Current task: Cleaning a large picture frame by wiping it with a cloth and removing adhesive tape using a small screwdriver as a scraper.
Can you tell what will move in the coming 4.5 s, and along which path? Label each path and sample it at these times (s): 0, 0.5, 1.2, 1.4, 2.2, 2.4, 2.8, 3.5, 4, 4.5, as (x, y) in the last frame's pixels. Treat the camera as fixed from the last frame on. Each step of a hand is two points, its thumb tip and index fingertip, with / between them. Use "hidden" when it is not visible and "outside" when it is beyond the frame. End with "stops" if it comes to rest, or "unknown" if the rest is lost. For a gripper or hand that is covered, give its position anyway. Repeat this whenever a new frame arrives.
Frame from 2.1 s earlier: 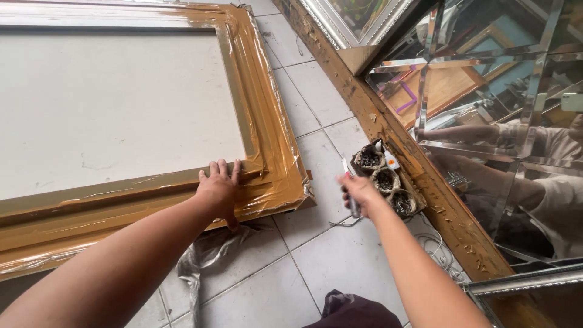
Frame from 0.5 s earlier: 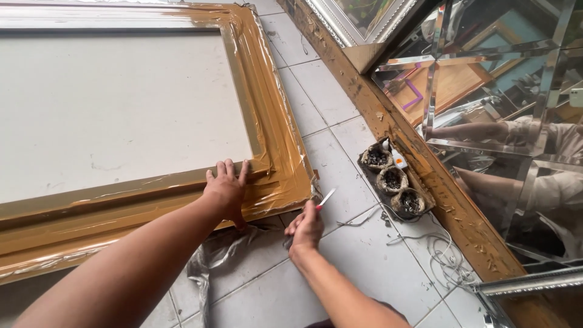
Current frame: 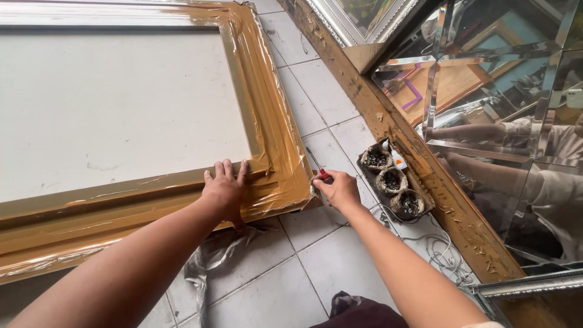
small red and black screwdriver: (323, 175) (320, 176) (321, 176) (318, 177) (315, 176) (317, 173) (313, 172) (320, 172) (331, 163) (323, 170)
right hand: (318, 180)/(319, 177) (312, 184)/(316, 189) (314, 186)/(316, 186) (310, 192)/(315, 190) (309, 188)/(314, 185) (309, 181)/(315, 182) (311, 184)/(318, 183) (312, 178)/(317, 185) (319, 162)/(321, 168) (313, 181)/(315, 177)

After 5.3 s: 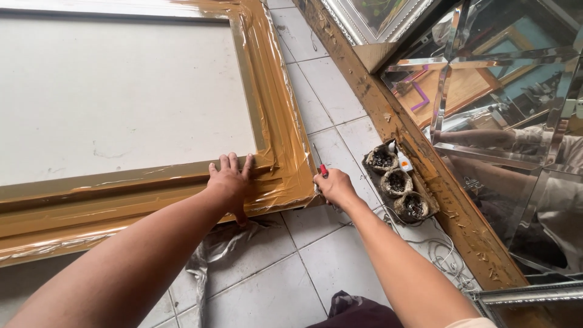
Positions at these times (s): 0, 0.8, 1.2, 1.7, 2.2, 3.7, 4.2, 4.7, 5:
small red and black screwdriver: (324, 171) (341, 177) (339, 185) (339, 186) (352, 199) (299, 259) (320, 239) (336, 228) (329, 233)
small wooden block: hidden hidden hidden hidden (333, 193) (324, 74) stops
large taped picture frame: (122, 98) (122, 98) (122, 98) (122, 98) (118, 99) (43, 123) (43, 123) (114, 104) (108, 108)
left hand: (243, 231)/(249, 155) (243, 229)/(250, 153) (244, 229)/(250, 154) (244, 230)/(250, 156) (247, 221)/(247, 160) (204, 260)/(196, 260) (302, 91)/(298, 70) (233, 226)/(244, 174) (233, 231)/(239, 166)
right hand: (316, 180)/(320, 189) (329, 167)/(330, 170) (320, 176)/(327, 180) (319, 188)/(327, 188) (339, 196)/(340, 202) (295, 244)/(290, 236) (315, 244)/(316, 231) (334, 239)/(338, 222) (328, 243)/(328, 225)

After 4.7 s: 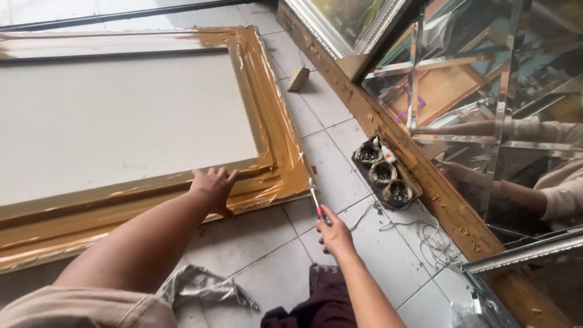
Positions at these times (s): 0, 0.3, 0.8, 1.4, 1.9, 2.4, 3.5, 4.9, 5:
small red and black screwdriver: (321, 213) (314, 217) (319, 208) (318, 210) (317, 210) (315, 211) (337, 215) (313, 184) (312, 183)
right hand: (319, 222)/(322, 209) (313, 225)/(313, 211) (318, 214)/(318, 199) (318, 219)/(316, 204) (319, 218)/(315, 206) (316, 218)/(313, 205) (338, 191)/(336, 202) (301, 194)/(305, 191) (302, 192)/(305, 191)

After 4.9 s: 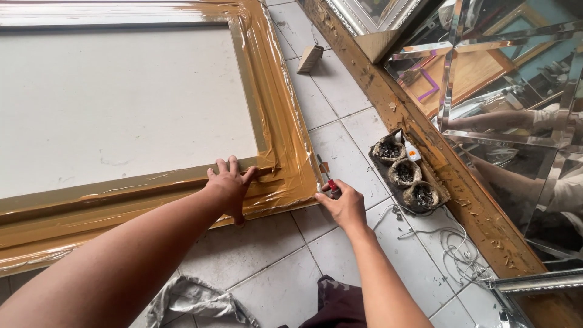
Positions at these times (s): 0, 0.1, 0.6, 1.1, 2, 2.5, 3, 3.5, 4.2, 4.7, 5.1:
small red and black screwdriver: (332, 186) (331, 185) (340, 182) (333, 181) (326, 184) (349, 181) (334, 180) (347, 168) (336, 172) (343, 196) (334, 204)
left hand: (240, 228)/(254, 165) (240, 228)/(254, 165) (240, 229)/(254, 166) (240, 230)/(254, 166) (238, 229)/(254, 166) (238, 230)/(254, 166) (239, 227)/(253, 165) (238, 227)/(254, 164) (238, 228)/(253, 165) (242, 226)/(256, 153) (244, 228)/(251, 155)
right hand: (318, 197)/(322, 193) (319, 194)/(322, 193) (325, 186)/(330, 189) (321, 188)/(325, 197) (318, 191)/(324, 192) (336, 168)/(339, 173) (322, 188)/(326, 189) (335, 169)/(334, 182) (318, 174)/(330, 171) (340, 206)/(338, 192) (336, 215)/(329, 196)

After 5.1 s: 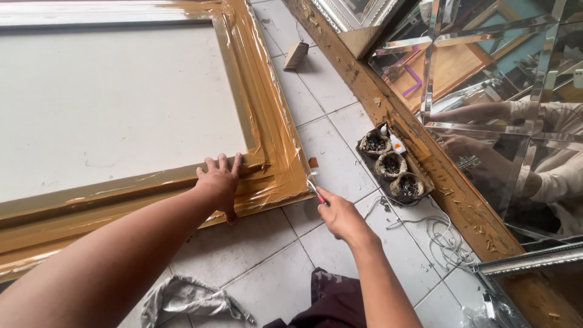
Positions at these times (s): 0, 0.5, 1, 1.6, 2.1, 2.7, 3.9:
small red and black screwdriver: (322, 200) (312, 198) (306, 210) (299, 209) (306, 199) (355, 183) (325, 178)
right hand: (324, 210)/(318, 191) (313, 216)/(311, 188) (300, 207)/(314, 190) (316, 185)/(306, 196) (301, 190)/(306, 198) (343, 184)/(342, 183) (313, 178)/(312, 178)

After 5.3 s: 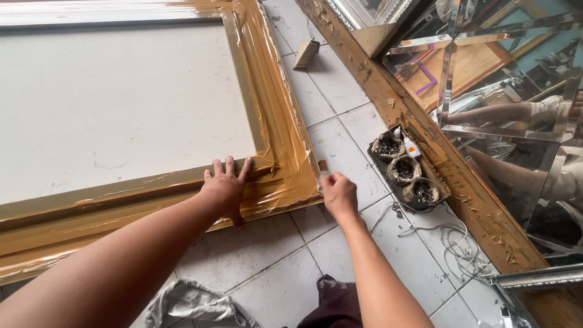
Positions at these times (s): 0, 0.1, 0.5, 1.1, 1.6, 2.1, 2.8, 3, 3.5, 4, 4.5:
small red and black screwdriver: (332, 179) (347, 166) (355, 206) (335, 206) (316, 199) (333, 207) (334, 207) (334, 205) (328, 206) (331, 205) (334, 206)
left hand: (241, 231)/(249, 157) (241, 232)/(250, 158) (241, 232)/(249, 157) (256, 225)/(251, 157) (253, 224)/(250, 156) (255, 226)/(254, 157) (253, 226)/(252, 159) (253, 225)/(253, 157) (251, 229)/(254, 163) (263, 226)/(254, 158) (263, 224)/(253, 156)
right hand: (324, 180)/(325, 186) (338, 165)/(334, 176) (344, 204)/(354, 192) (340, 214)/(336, 203) (316, 202)/(319, 190) (337, 219)/(333, 204) (339, 218)/(334, 204) (338, 218)/(332, 202) (328, 220)/(330, 206) (339, 218)/(332, 205) (338, 217)/(332, 203)

